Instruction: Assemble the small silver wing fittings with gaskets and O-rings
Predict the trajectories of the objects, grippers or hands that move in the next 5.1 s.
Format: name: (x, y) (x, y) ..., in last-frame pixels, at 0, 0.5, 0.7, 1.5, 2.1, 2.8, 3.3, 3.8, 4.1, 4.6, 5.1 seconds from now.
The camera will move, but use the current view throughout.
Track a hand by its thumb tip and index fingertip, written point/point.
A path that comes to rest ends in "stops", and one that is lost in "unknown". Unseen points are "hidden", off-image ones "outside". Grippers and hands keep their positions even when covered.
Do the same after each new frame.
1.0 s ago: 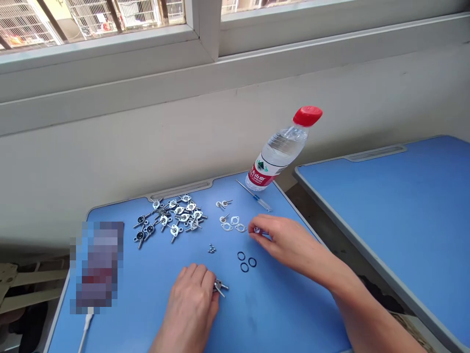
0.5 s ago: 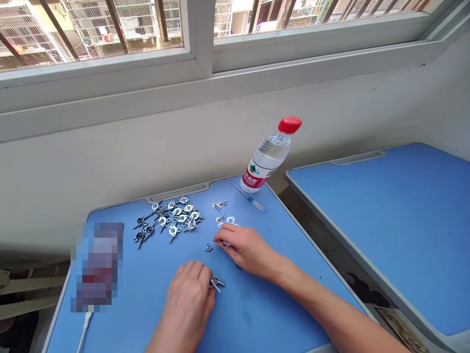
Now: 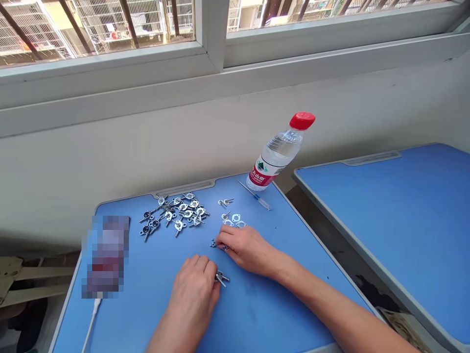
small clear-handled screwdriver: (224, 247) (227, 250) (234, 263) (229, 268) (229, 267) (230, 277) (230, 288) (233, 282) (230, 289) (229, 288) (240, 255)
right hand: (226, 244)/(220, 248) (231, 251)/(225, 254) (226, 268)/(225, 273) (227, 271)/(230, 281) (225, 271)/(226, 279) (233, 273)/(226, 284) (232, 267)/(234, 285) (240, 264)/(238, 282) (239, 268)/(237, 287) (241, 270)/(235, 288) (230, 252)/(233, 270)

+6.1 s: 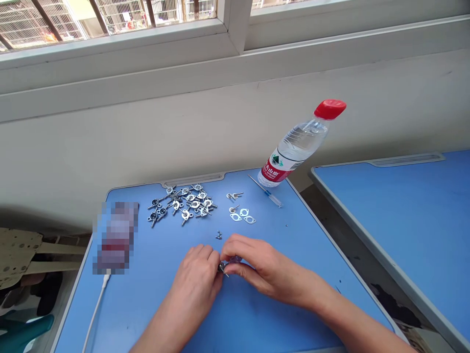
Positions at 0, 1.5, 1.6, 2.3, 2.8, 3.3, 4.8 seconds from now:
right hand: (227, 261)/(225, 269) (232, 256)/(226, 264) (232, 256)/(226, 260) (236, 267)/(231, 275) (243, 259)/(224, 269) (241, 257)/(215, 260) (237, 259)/(227, 272)

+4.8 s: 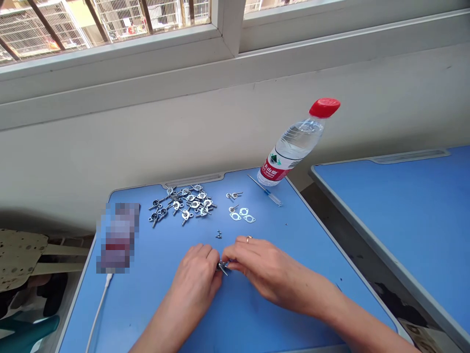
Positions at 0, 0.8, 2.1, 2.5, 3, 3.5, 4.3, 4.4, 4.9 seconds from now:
small clear-handled screwdriver: (231, 263) (228, 258) (235, 259) (239, 264) (240, 258) (229, 242) (250, 231) (249, 233) (244, 227)
left hand: (212, 268)/(220, 272) (213, 269)/(217, 273) (212, 266)/(215, 275) (210, 267)/(215, 275) (213, 267)/(210, 268) (196, 269)/(203, 274) (212, 269)/(219, 263) (212, 268)/(218, 265) (212, 269)/(216, 268)
right hand: (235, 257)/(225, 270) (233, 253)/(226, 260) (227, 264)/(239, 269) (222, 259)/(248, 276) (227, 253)/(250, 267) (223, 240)/(230, 246) (251, 210)/(245, 227) (249, 212)/(245, 230) (236, 228)/(236, 236)

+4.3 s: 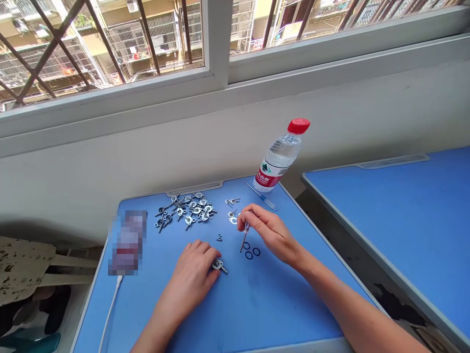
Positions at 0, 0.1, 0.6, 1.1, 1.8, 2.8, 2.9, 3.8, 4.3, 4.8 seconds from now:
small clear-handled screwdriver: (245, 230) (245, 232) (241, 229) hidden hidden (228, 264) (229, 266) stops
left hand: (214, 269)/(221, 264) (214, 269)/(220, 266) (214, 270)/(219, 269) (212, 266)/(216, 265) (210, 268)/(215, 254) (209, 267)/(217, 259) (209, 267)/(218, 261) (207, 266)/(219, 260) (210, 268)/(220, 250) (209, 266)/(220, 249)
right hand: (245, 212)/(242, 228) (244, 214)/(242, 230) (234, 229)/(234, 237) (229, 234)/(222, 237) (227, 236)/(223, 239) (234, 253)/(227, 265) (236, 253)/(230, 266) (237, 255)/(227, 267) (237, 256)/(233, 270) (236, 255)/(231, 269)

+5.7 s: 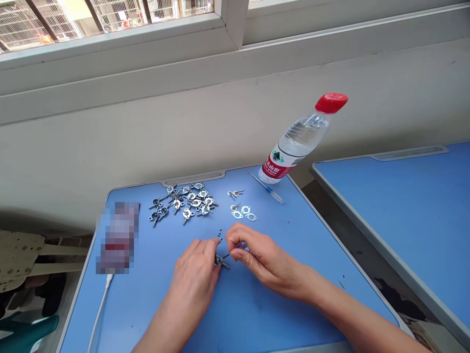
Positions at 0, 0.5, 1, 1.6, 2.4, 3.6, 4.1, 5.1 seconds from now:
small clear-handled screwdriver: (238, 247) (235, 252) (228, 252) (228, 253) (229, 252) (234, 254) (227, 256) (230, 251)
left hand: (209, 265)/(222, 250) (208, 263)/(221, 257) (208, 264)/(221, 259) (212, 265)/(218, 268) (213, 264)/(218, 270) (213, 263)/(217, 272) (213, 265)/(218, 271) (211, 264)/(220, 261)
right hand: (235, 247)/(237, 259) (229, 254)/(230, 263) (232, 253)/(210, 244) (233, 252)/(219, 245) (232, 253)/(216, 242) (228, 254)/(223, 253) (233, 253)/(220, 254) (233, 249)/(220, 246)

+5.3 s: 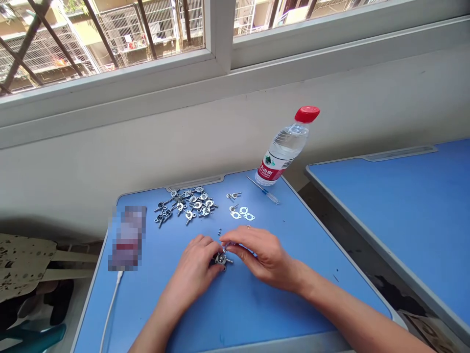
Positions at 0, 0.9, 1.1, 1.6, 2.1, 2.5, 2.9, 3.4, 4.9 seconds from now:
silver wing fitting: (221, 259) (222, 260) (220, 262) (222, 263) (221, 263) (220, 264) (221, 268) (222, 267) (220, 253)
small clear-handled screwdriver: (227, 245) (220, 256) (218, 258) (218, 258) (218, 257) (219, 257) hidden hidden (220, 252)
left hand: (218, 262)/(223, 261) (218, 261)/(222, 267) (221, 258)/(220, 265) (220, 258)/(223, 264) (219, 257)/(222, 267) (216, 261)/(220, 266) (216, 258)/(219, 270) (215, 257)/(218, 270) (220, 252)/(221, 255)
right hand: (231, 245)/(219, 246) (229, 252)/(213, 255) (230, 254)/(209, 256) (223, 254)/(208, 251) (223, 256)/(211, 256) (226, 256)/(208, 248) (226, 257)/(209, 261) (229, 257)/(206, 258) (228, 246)/(210, 250)

